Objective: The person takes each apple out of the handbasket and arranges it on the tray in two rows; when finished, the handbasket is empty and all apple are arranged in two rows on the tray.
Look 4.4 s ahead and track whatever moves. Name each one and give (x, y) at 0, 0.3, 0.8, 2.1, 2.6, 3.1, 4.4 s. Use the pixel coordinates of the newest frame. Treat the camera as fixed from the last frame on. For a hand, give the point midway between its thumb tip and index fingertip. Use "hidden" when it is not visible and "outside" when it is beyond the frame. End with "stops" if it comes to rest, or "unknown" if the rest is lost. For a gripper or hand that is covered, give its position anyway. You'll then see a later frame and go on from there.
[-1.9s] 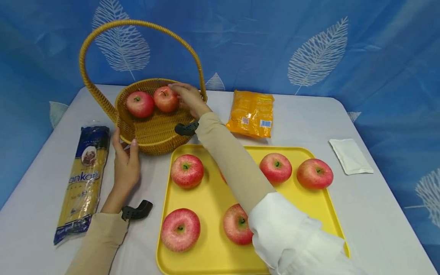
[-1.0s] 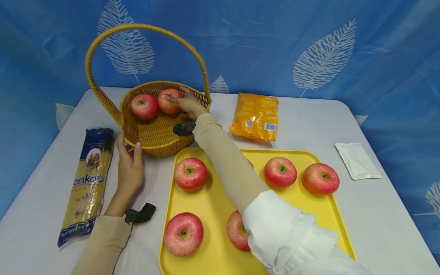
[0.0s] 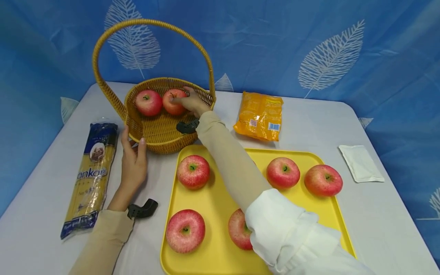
red-orange apple: (175, 102) (175, 102) (174, 104) (172, 101) (172, 100) (180, 99) (266, 142)
right hand: (177, 91) (173, 93) (169, 95) (168, 92) (170, 90) (180, 87) (268, 138)

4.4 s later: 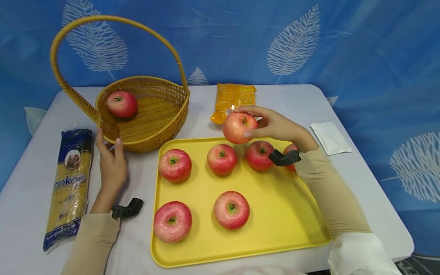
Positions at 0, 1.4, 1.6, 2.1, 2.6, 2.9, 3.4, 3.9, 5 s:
red-orange apple: (240, 128) (279, 208) (278, 206) (276, 206) (273, 195) stops
right hand: (242, 124) (278, 205) (278, 205) (275, 205) (276, 207) (280, 207) (293, 191) (277, 160) (161, 121)

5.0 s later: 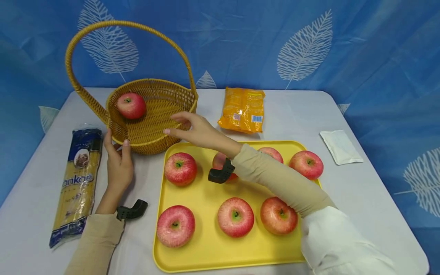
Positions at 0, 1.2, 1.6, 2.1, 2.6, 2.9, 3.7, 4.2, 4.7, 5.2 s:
pink-red apple: (131, 106) (131, 106) (131, 106) (131, 106) (131, 106) (131, 106) (132, 108) (130, 110) (130, 113) (132, 115)
right hand: (168, 124) (132, 106) (140, 98) (141, 95) unknown

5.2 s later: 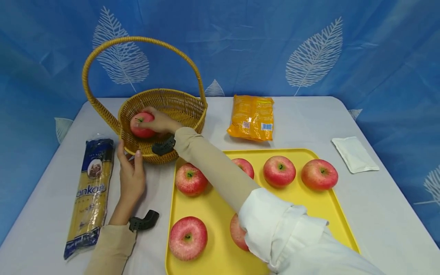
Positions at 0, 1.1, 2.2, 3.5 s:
pink-red apple: (143, 125) (160, 122) (290, 129) (338, 229)
right hand: (140, 117) (161, 110) (297, 118) (346, 222)

